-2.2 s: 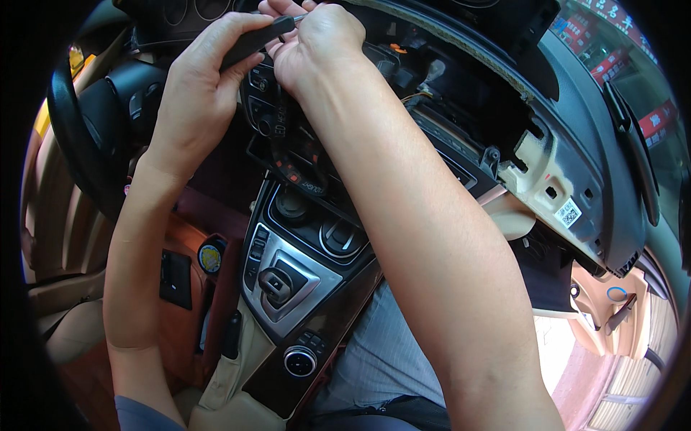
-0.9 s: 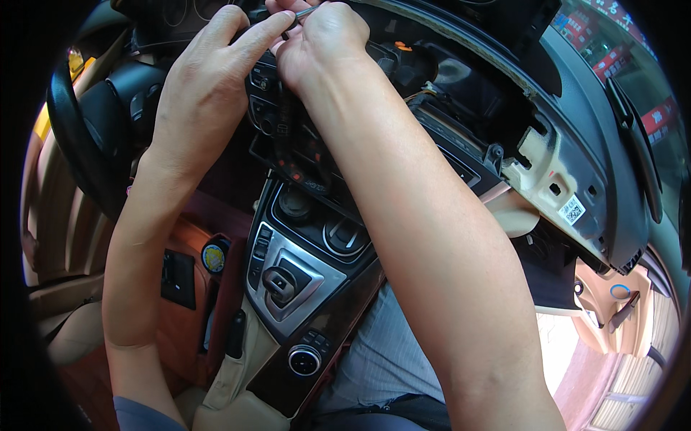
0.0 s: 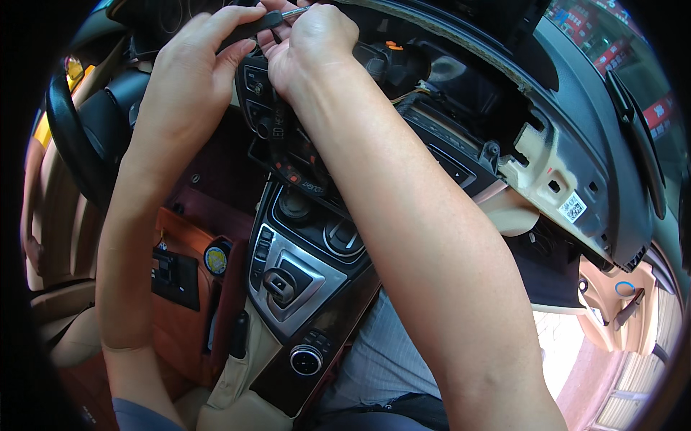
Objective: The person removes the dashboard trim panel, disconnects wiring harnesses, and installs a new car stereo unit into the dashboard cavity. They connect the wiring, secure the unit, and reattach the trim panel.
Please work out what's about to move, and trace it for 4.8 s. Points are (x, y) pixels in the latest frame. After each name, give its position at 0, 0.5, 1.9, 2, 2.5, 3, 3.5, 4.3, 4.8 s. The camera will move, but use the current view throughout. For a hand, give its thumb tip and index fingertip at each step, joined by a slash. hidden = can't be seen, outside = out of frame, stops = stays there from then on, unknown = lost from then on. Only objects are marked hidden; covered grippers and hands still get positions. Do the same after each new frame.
black-handled screwdriver: (259, 25) (257, 33) (275, 27) (266, 35) (256, 44) (267, 34) (261, 27) (270, 24) (259, 43)
left hand: (236, 43)/(260, 11) (240, 40)/(264, 30) (236, 51)/(281, 12) (253, 51)/(277, 7) (254, 55)/(275, 9) (270, 35)/(283, 0) (257, 46)/(267, 27) (280, 26)/(279, 0) (264, 47)/(272, 23)
right hand: (302, 1)/outside (313, 4)/(293, 1) (314, 5)/(296, 3) (314, 7)/(294, 7) (309, 10)/(290, 11) (310, 12)/(293, 10) (402, 343)/(389, 325) (469, 312)/(470, 309) (464, 314)/(464, 311)

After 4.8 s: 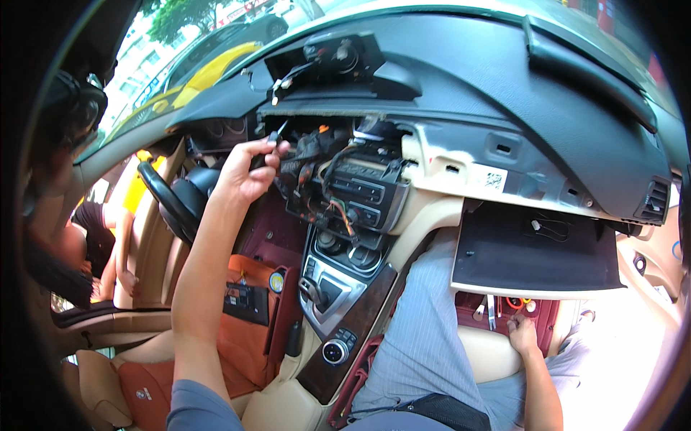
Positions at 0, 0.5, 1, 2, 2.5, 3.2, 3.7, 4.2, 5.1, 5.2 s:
black-handled screwdriver: (270, 143) (264, 143) (253, 137) (253, 140) (260, 132) (267, 139) (272, 139) (259, 136) (258, 127) (261, 130)
left hand: (272, 146)/(275, 127) (264, 145)/(272, 133) (252, 138)/(258, 128) (254, 130)/(265, 126) (262, 141)/(266, 117) (267, 138)/(272, 126) (269, 144)/(269, 120) (256, 134)/(263, 124) (254, 139)/(256, 118) (258, 140)/(261, 117)

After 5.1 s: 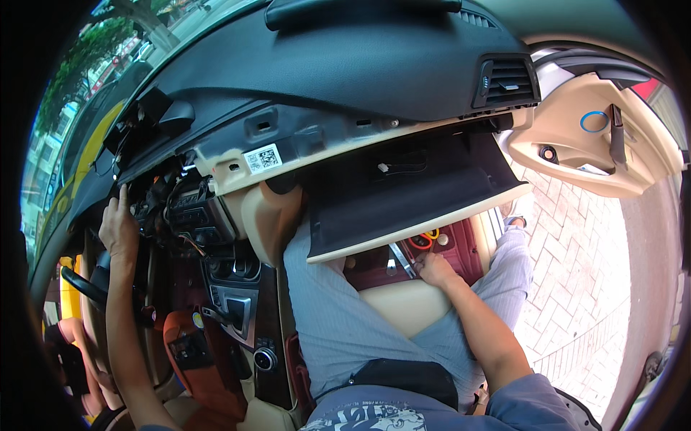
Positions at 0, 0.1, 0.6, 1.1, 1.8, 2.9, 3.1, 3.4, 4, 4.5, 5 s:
black-handled screwdriver: (126, 196) (128, 198) hidden hidden (126, 199) (130, 208) (131, 200) (131, 198) (136, 258) (377, 265) hidden
left hand: (127, 208)/(122, 189) (129, 207)/(124, 187) (121, 214)/(120, 185) (129, 209)/(126, 187) (127, 208)/(122, 187) (130, 202)/(129, 188) (136, 209)/(133, 188) (135, 207)/(129, 181) (155, 276)/(144, 258) (377, 274)/(375, 260) (392, 304)/(396, 292)
right hand: (417, 265)/(417, 261) (418, 265)/(417, 262) (416, 264)/(418, 263) (413, 266)/(415, 264) (414, 265)/(416, 264) (420, 264)/(420, 261) (419, 264)/(420, 260) (420, 264)/(421, 260) (418, 263)/(419, 261) (425, 261)/(426, 258) (431, 248)/(431, 249)

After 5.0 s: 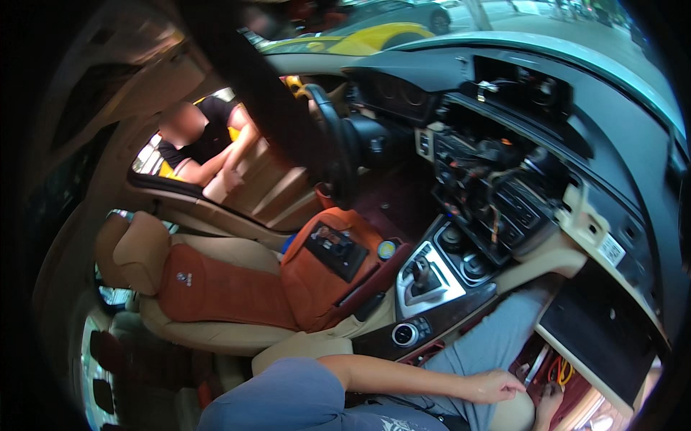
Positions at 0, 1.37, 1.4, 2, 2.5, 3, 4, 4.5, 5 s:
black and orange LED headlamp with strap: (499, 153) (499, 153) (499, 153) (499, 153) (497, 155) (499, 160) (389, 183) (396, 286) (397, 311)
black cable bundle with white connectors: (516, 86) (516, 86) (516, 86) (516, 86) (516, 86) (516, 86) (516, 86) (516, 86) (541, 91)
left hand: (509, 396)/(518, 391) (450, 373)/(443, 378) (449, 372)/(442, 378) (437, 358)/(430, 366) (434, 347)/(429, 353) (428, 343)/(423, 348) (412, 328)/(408, 332) (371, 311)/(404, 291) (385, 322)/(404, 297)
right hand: (548, 385)/(547, 384) (544, 371)/(538, 369) (524, 380)/(513, 383) (295, 346)/(299, 330) (511, 165)/(500, 134) (512, 168)/(500, 140) (401, 218)/(384, 181) (370, 308)/(364, 283) (545, 112)/(564, 94)

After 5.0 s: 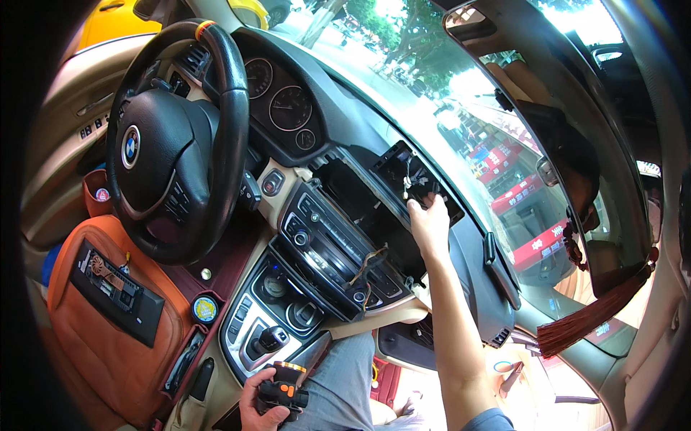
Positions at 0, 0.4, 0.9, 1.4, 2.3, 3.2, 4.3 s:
black cable bundle with white connectors: (419, 187) (407, 180) (407, 185) (408, 190) (399, 184) (397, 183) (402, 180)
left hand: (288, 408)/(274, 371) (291, 409)/(277, 371) (290, 406)/(279, 372) (286, 401)/(275, 368) (284, 400)/(272, 368) (287, 401)/(274, 369) (326, 404)/(315, 372)
right hand: (414, 204)/(430, 194) (414, 192)/(431, 181) (422, 194)/(430, 184) (415, 198)/(418, 207) (413, 182)/(411, 184) (414, 178)/(417, 188) (415, 184)/(420, 189)

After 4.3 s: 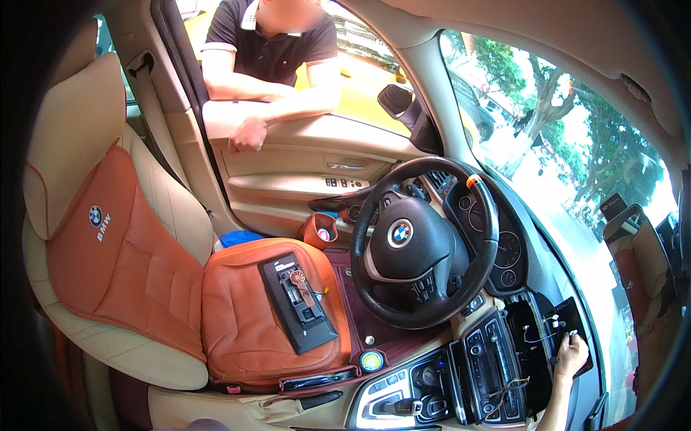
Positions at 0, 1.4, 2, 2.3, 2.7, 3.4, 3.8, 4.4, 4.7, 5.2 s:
right hand: (569, 334)/(571, 340) (570, 348)/(573, 338) (556, 346)/(560, 338) (558, 347)/(562, 337) (557, 332)/(558, 324) (561, 331)/(563, 329) (566, 331)/(566, 330) (563, 334)/(565, 330) (568, 339)/(569, 330) (566, 354)/(584, 343)

